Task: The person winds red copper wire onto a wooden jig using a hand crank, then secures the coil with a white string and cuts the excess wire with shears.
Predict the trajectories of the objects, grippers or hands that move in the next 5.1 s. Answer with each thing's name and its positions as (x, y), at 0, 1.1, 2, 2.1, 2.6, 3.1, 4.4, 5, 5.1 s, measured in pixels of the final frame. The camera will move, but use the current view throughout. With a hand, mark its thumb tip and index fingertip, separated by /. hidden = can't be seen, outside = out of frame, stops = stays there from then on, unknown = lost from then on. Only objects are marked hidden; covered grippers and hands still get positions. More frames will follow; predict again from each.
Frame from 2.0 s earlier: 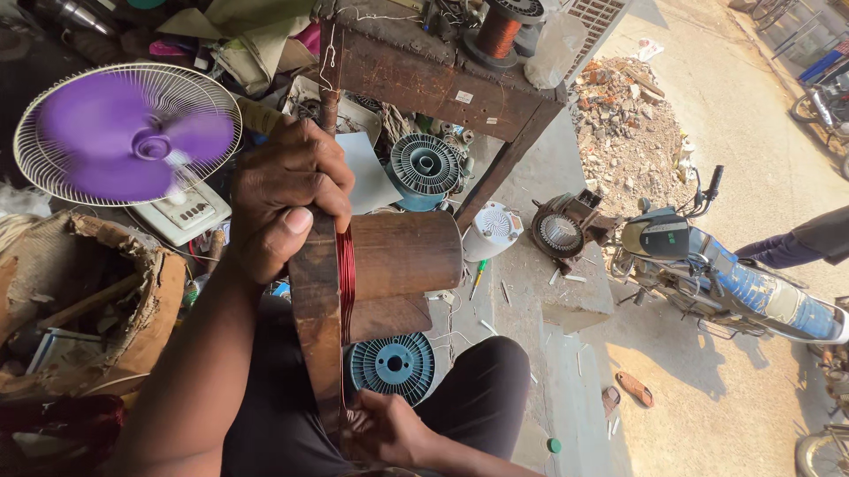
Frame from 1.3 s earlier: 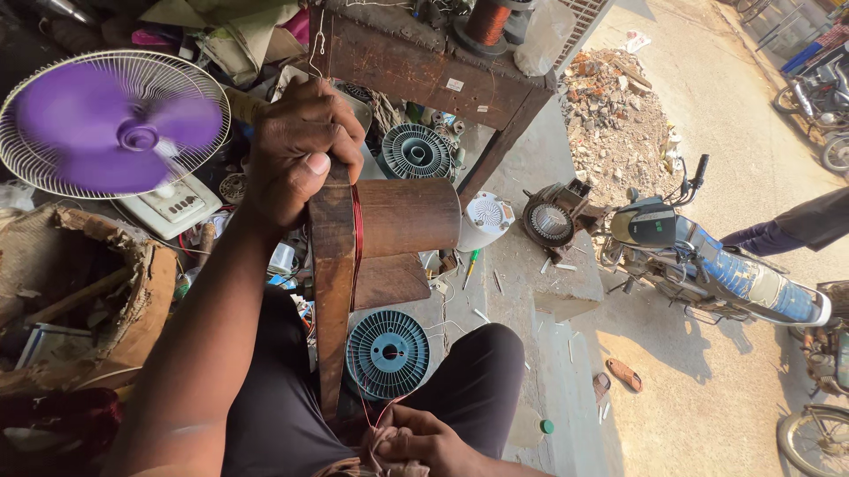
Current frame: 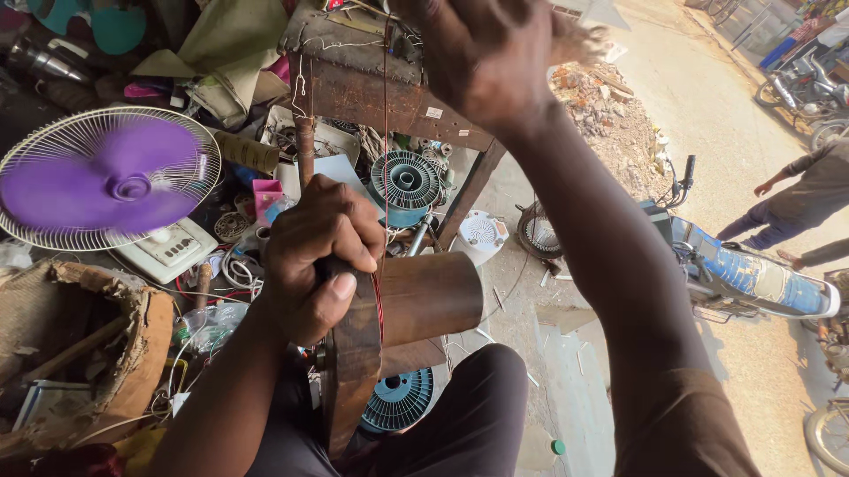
wooden winding jig: (378, 318) (372, 344) (356, 299) (354, 322) (364, 356) (382, 336) (362, 343) (375, 340) (369, 342)
red copper wire: hidden (383, 320) (352, 285) (362, 299) (376, 340) (385, 311) (371, 321) stops
brown cloth rag: hidden (616, 189) (468, 378) (588, 221) (576, 165) (566, 118) hidden (503, 133) (440, 189)
left hand: (355, 284)/(358, 268) (364, 306)/(357, 283) (319, 239)/(288, 199) (331, 265)/(299, 220) (337, 328)/(310, 282) (358, 298)/(326, 254) (336, 303)/(299, 255) (348, 301)/(310, 258) (340, 302)/(301, 263)

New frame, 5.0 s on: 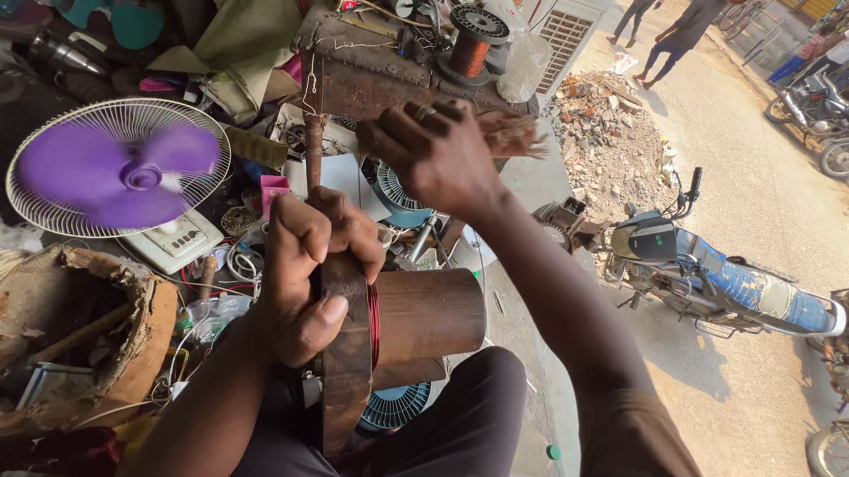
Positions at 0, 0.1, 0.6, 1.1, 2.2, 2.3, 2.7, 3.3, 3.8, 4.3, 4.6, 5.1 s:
wooden winding jig: (374, 331) (368, 333) (346, 326) (344, 294) (343, 306) (360, 317) (345, 346) (304, 331) (203, 360) (221, 351) (191, 321) (158, 396)
red copper wire: (374, 322) (368, 322) (344, 313) (342, 277) (356, 286) (360, 303) (342, 326) (293, 324) (170, 347) (203, 334) (170, 305) outside
brown cloth rag: (508, 135) (444, 189) (444, 254) (445, 337) (486, 250) (518, 170) hidden hidden hidden hidden hidden (239, 354)
left hand: (349, 291)/(313, 249) (341, 292)/(305, 253) (303, 264)/(280, 215) (306, 220)/(278, 180) (325, 236)/(298, 194) (330, 259)/(302, 213) (309, 298)/(280, 252) (205, 289)/(227, 247) outside/(55, 281) (237, 417)/(180, 391) (179, 396)/(162, 384) outside
right hand: (373, 152)/(365, 137) (361, 217)/(350, 196) (371, 317)/(362, 301) (396, 425)/(368, 415) (380, 297)/(368, 283) (393, 204)/(379, 183) (366, 295)/(358, 280) (326, 389)/(315, 354) (302, 405)/(282, 351) (316, 398)/(303, 333) (307, 379)/(289, 320) (222, 350)/(200, 320)

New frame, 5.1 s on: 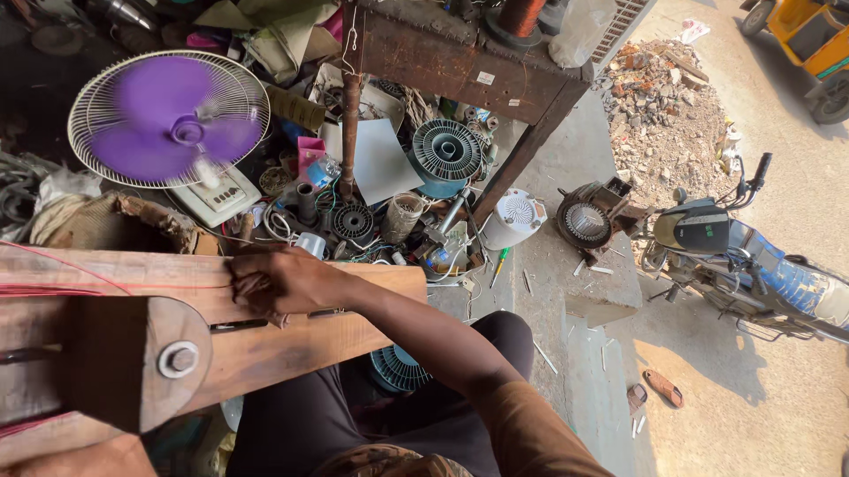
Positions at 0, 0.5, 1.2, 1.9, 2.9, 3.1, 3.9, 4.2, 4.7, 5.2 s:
wooden winding jig: (199, 338) (306, 340) (387, 340) (426, 366) (437, 373) (440, 376) (438, 371) (437, 371) (452, 384) (476, 400)
red copper wire: (46, 291) (182, 319) (316, 298) (330, 333) (341, 339) (344, 343) (345, 338) (350, 340) (367, 350) (409, 357)
brown cloth rag: (272, 307) (339, 307) (445, 312) (517, 346) (549, 354) (556, 352) (543, 381) (522, 367) stops
left hand: (21, 412)/(18, 377) (138, 417)/(176, 375) (268, 388)/(296, 356) (200, 371)/(219, 353) (310, 347)/(319, 333) (310, 355)/(316, 340) (315, 344)/(321, 332) (320, 347)/(328, 334) (344, 359)/(346, 347) (381, 359)/(388, 347)
right hand: (257, 302)/(238, 272) (333, 301)/(326, 290) (443, 306)/(442, 296) (454, 322)/(455, 315) (491, 342)/(483, 322) (497, 338)/(488, 319) (478, 353)/(493, 327) (435, 348)/(436, 318) (404, 364)/(390, 349) (495, 316)/(488, 298)

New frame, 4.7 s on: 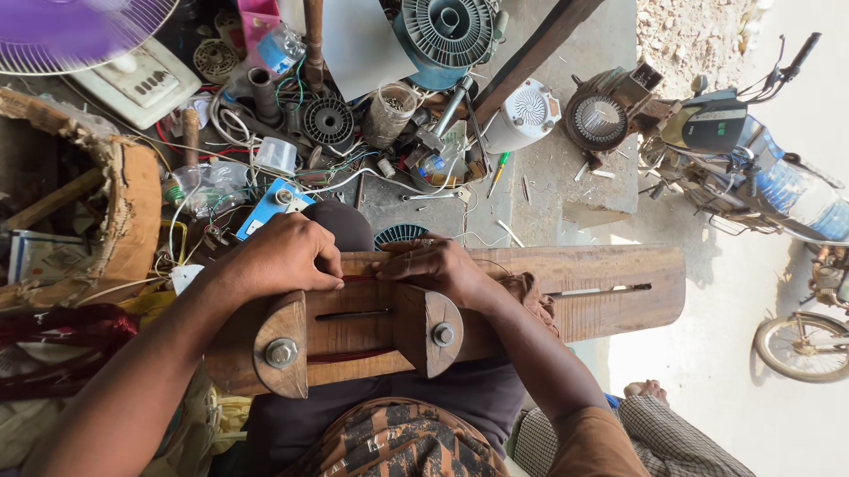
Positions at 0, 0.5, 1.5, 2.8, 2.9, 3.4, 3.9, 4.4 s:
wooden winding jig: (451, 311) (475, 326) (482, 327) (474, 309) (470, 303) (463, 298) stops
red copper wire: (358, 278) (404, 283) (414, 294) (396, 263) (390, 260) (363, 252) (351, 254) (353, 254)
white string: hidden (466, 235) (466, 235) (468, 204) (447, 183) (328, 206) (373, 153) (353, 204)
left hand: (334, 289)/(335, 275) (375, 287)/(381, 273) (390, 300)/(394, 285) (369, 271)/(373, 255) (365, 269)/(369, 252) (369, 237)/(366, 219) (342, 195)/(356, 214) (347, 195)/(349, 217)
right hand: (400, 291)/(384, 277) (498, 239)/(492, 219) (439, 237)/(437, 209) (446, 179)/(439, 155) (434, 163)/(421, 137) (318, 159)/(276, 143) (448, 51)/(449, 3) (351, 178)/(349, 119)

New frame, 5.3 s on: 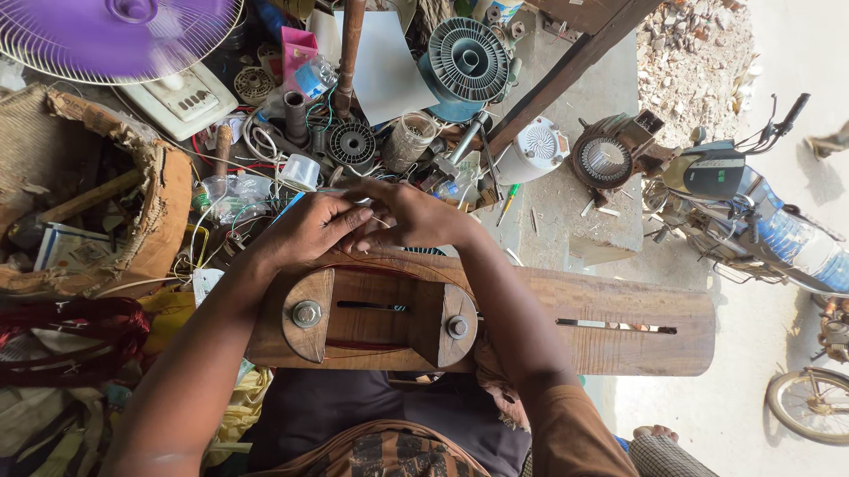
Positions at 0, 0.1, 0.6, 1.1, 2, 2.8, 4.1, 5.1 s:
red copper wire: (374, 269) (375, 270) (374, 271) (370, 269) (375, 271) (366, 282) (370, 246) (365, 253)
white string: (375, 216) (379, 216) (375, 216) (384, 243) (380, 257) (365, 271) (380, 234) (379, 242)
left hand: (368, 213)/(358, 241) (367, 214)/(358, 241) (367, 219)/(361, 241) (334, 275)/(348, 261) (339, 278)/(350, 262) (332, 305)/(344, 275) (352, 251)/(371, 237) (329, 249)/(339, 242)
right hand: (364, 248)/(342, 178) (366, 237)/(350, 200) (375, 227)/(371, 212) (394, 239)/(396, 234) (396, 254)/(392, 250) (383, 265)/(378, 260) (388, 231)/(389, 215) (391, 243)/(385, 235)

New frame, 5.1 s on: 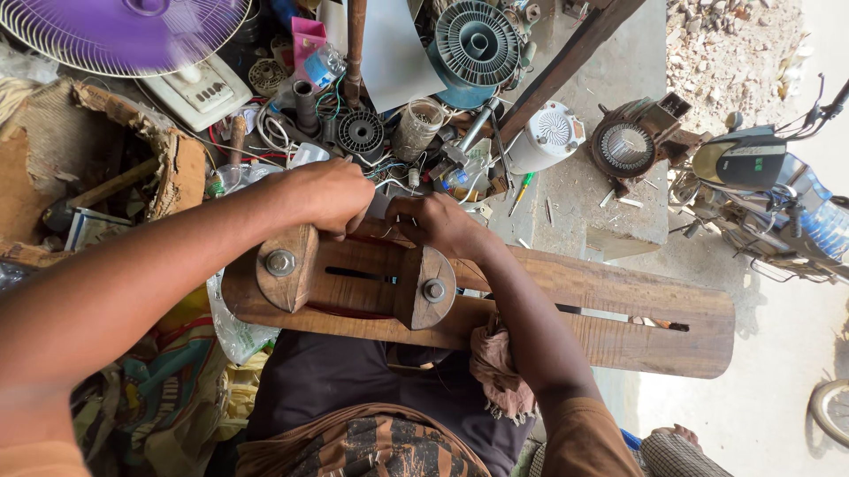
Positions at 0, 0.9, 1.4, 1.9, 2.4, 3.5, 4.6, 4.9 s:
wooden winding jig: (471, 294) (468, 297) (475, 263) (473, 268) (470, 271) (469, 275) stops
red copper wire: (371, 240) (379, 257) (394, 207) (402, 218) (397, 219) (390, 223) (395, 231) (392, 224)
white string: (385, 229) (379, 236) (405, 180) (407, 187) (402, 194) (393, 200) (395, 212) (397, 218)
left hand: (336, 236)/(346, 229) (367, 271)/(358, 253) (388, 189)/(394, 178) (389, 218)/(389, 186) (382, 213)/(380, 191) (372, 213)/(371, 200) (375, 234)/(373, 213) (380, 233)/(370, 211)
right hand: (397, 230)/(391, 222) (382, 242)/(383, 229) (405, 185)/(403, 163) (410, 192)/(414, 180) (419, 194)/(405, 183) (405, 202)/(397, 191) (406, 212)/(399, 191) (402, 217)/(393, 181)

